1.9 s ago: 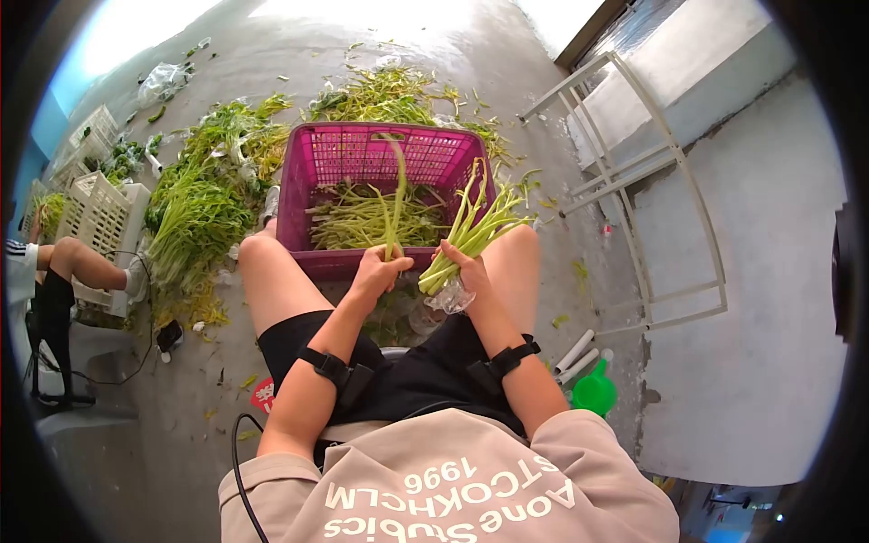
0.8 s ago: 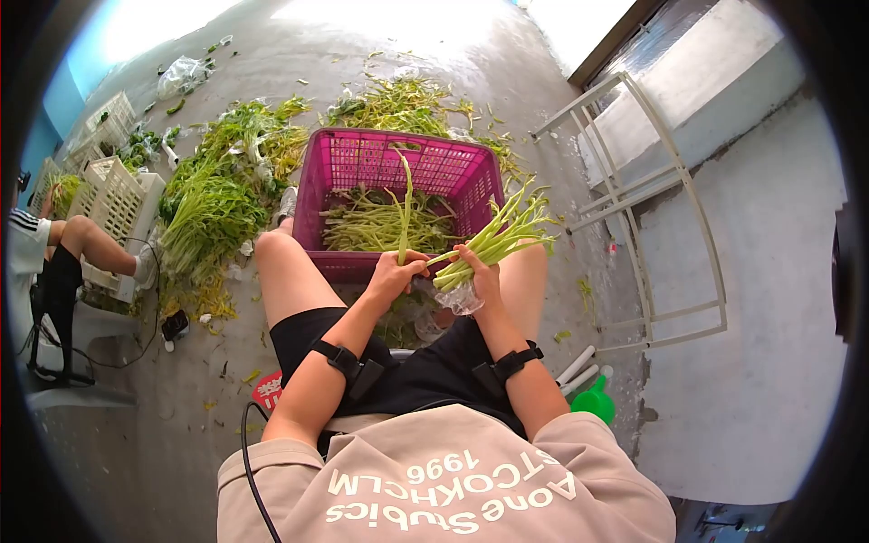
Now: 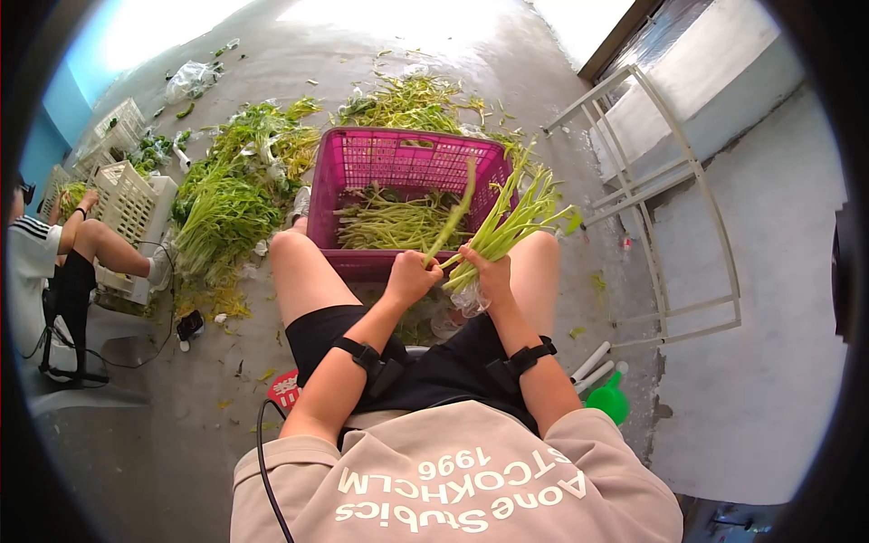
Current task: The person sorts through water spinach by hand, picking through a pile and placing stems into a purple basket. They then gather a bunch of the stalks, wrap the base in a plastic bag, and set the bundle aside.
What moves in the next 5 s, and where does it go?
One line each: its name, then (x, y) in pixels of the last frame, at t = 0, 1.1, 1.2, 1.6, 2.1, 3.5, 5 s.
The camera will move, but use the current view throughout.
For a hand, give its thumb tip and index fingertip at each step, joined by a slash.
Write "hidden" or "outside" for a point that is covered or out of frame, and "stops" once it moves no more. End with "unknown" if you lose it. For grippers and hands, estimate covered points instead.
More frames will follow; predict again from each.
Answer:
bunch of water spinach stalks: (502, 233) (511, 241) (501, 242) (491, 238) (477, 239) (497, 244) (476, 243)
bunch of sorted water spinach stems: (452, 221) (385, 227) (382, 223) (394, 218) (425, 217) (442, 221) (427, 218)
left hand: (436, 267)/(434, 265) (411, 267)/(404, 275) (410, 262)/(404, 270) (418, 247)/(420, 254) (442, 258)/(446, 256) (440, 262)/(443, 265) (435, 248)/(440, 254)
right hand: (465, 250)/(467, 247) (479, 245)/(481, 242) (474, 247)/(475, 245) (463, 250)/(463, 250) (449, 257)/(448, 256) (468, 248)/(469, 248) (447, 264)/(448, 261)

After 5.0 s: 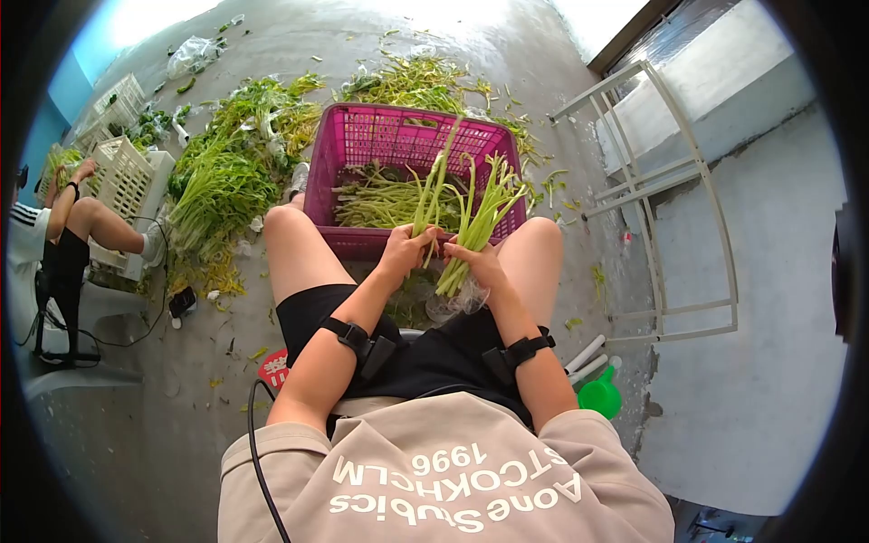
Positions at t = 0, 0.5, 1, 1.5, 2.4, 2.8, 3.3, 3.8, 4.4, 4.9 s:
bunch of water spinach stalks: (477, 227) (481, 227) (487, 227) (493, 225) (507, 230) (486, 228) (479, 228) stops
bunch of sorted water spinach stems: (428, 198) (424, 198) (431, 199) (423, 200) (446, 217) (438, 210) (399, 202) (427, 207) (405, 193) (408, 207)
left hand: (434, 229)/(440, 236) (430, 229)/(433, 235) (441, 234)/(437, 241) (441, 251)/(429, 241) (444, 252)/(442, 259) (448, 242)/(443, 248) (422, 216)/(422, 220) (445, 237)/(443, 243) (422, 217)/(420, 238) (424, 230)/(426, 224)
right hand: (446, 247)/(447, 243) (453, 238)/(452, 239) (454, 235)/(452, 234) (460, 232)/(460, 232) (471, 230)/(474, 226) (452, 236)/(453, 233) (444, 244)/(442, 244) (445, 251)/(445, 249) (438, 254)/(442, 253) (443, 247)/(446, 242)

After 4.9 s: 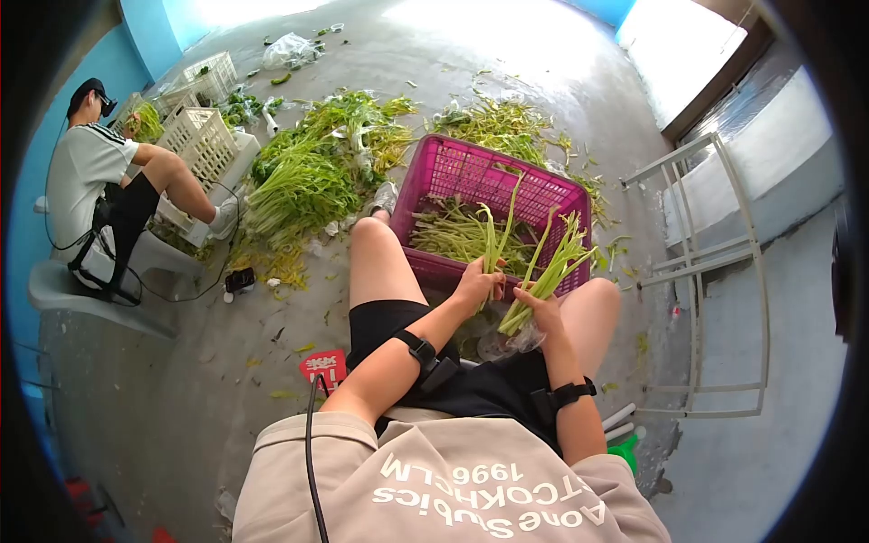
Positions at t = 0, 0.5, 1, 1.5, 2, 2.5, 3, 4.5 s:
bunch of sorted water spinach stems: (492, 246) (504, 258) (464, 233) (463, 234) (464, 235) (465, 237) (479, 243) (491, 244)
left hand: (503, 270)/(504, 265) (519, 279)/(517, 285) (484, 241)/(484, 246) (482, 241)/(484, 243) (484, 244)/(487, 246) (485, 243)/(486, 242) (500, 258)/(499, 259) (505, 264)/(501, 267)

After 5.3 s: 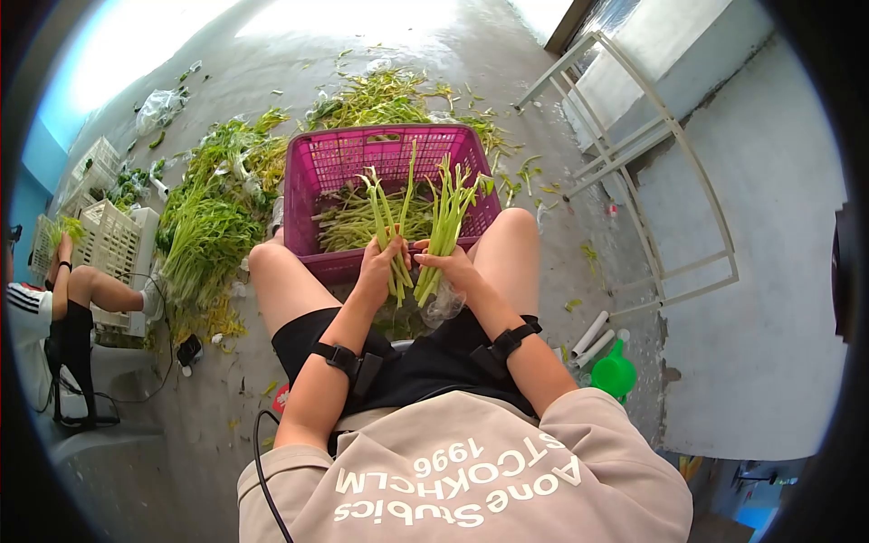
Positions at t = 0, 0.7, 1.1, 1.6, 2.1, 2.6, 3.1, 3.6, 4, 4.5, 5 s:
bunch of water spinach stalks: (444, 231) (431, 235) (439, 235) (439, 234) (435, 241) (433, 244) (431, 242) (432, 244) (430, 245) (433, 244) (431, 255)
bunch of sorted water spinach stems: (387, 231) (397, 236) (351, 226) (354, 228) (387, 229) (361, 225) (390, 231) (354, 225) (335, 226) (357, 226) (347, 216)
left hand: (396, 233)/(401, 236) (418, 249)/(414, 254) (370, 224)/(372, 226) (375, 227)/(374, 226) (413, 249)/(410, 245) (381, 235)/(383, 230) (410, 246)/(406, 247) (384, 233)/(377, 229) (362, 224)/(352, 226) (385, 230)/(380, 225) (379, 226)/(375, 222)
right hand: (418, 255)/(416, 245) (409, 263)/(411, 257) (415, 259)/(417, 257) (416, 263)/(417, 259) (417, 266)/(418, 265) (415, 266)/(414, 263) (415, 262)/(410, 255) (412, 263)/(409, 263) (412, 263)/(406, 262) (414, 263)/(411, 262) (416, 269)/(415, 273)

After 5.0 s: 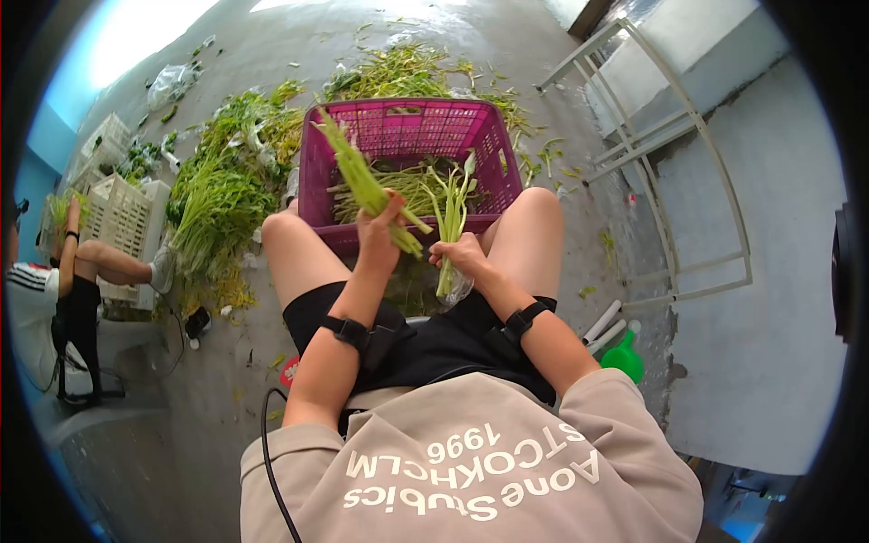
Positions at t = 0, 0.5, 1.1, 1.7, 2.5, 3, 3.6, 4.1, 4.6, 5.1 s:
bunch of water spinach stalks: (449, 231) (455, 215) (447, 215) (450, 218) (455, 211) (440, 220) (443, 216) stops
bunch of sorted water spinach stems: (365, 187) (375, 193) (408, 202) (353, 193) (393, 196) (359, 189) (399, 199) (353, 196) (346, 200) (365, 200)
left hand: (399, 199)/(394, 195) (396, 197)/(399, 203) (430, 221)/(428, 224) (373, 198)/(377, 193) (420, 211)/(416, 214) (379, 196)/(383, 197) (421, 214)/(417, 211) (385, 200)/(377, 198) (375, 199)/(367, 198) (396, 206)/(386, 204)
right hand: (434, 244)/(432, 248) (433, 234)/(428, 232) (425, 239)/(423, 239) (432, 234)/(427, 238) (437, 234)/(435, 242) (422, 247)/(417, 239) (428, 236)/(423, 242) (429, 240)/(420, 245) (430, 238)/(425, 242) (432, 236)/(427, 242)

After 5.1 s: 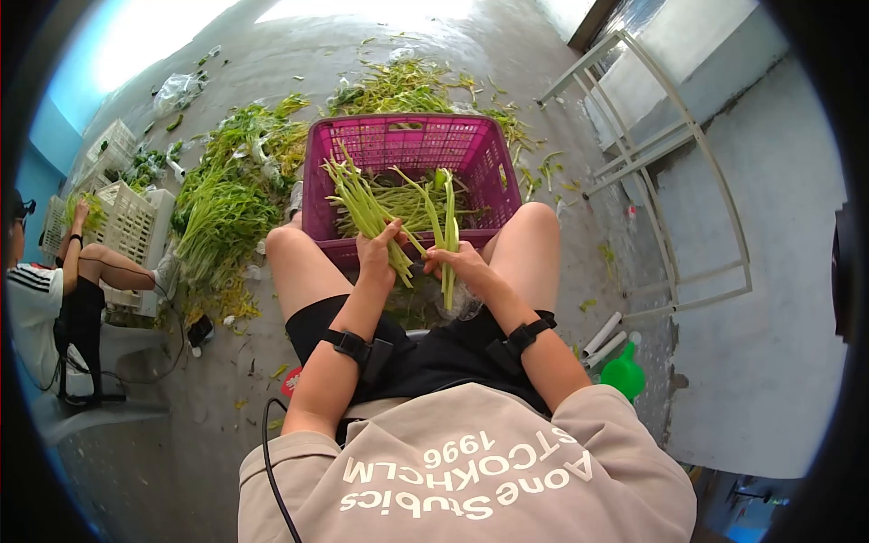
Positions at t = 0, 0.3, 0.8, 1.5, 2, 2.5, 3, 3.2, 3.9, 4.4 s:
bunch of sorted water spinach stems: (367, 214) (369, 214) (398, 209) (380, 206) (392, 212) (396, 212) (402, 214) (405, 215) (358, 211) (363, 210)
left hand: (397, 221)/(388, 219) (398, 221)/(390, 219) (427, 234)/(421, 231) (400, 223)/(399, 210) (414, 228)/(412, 221) (423, 240)/(412, 221) (425, 238)/(419, 232) (428, 240)/(423, 234) (386, 216)/(377, 212) (391, 219)/(387, 216)

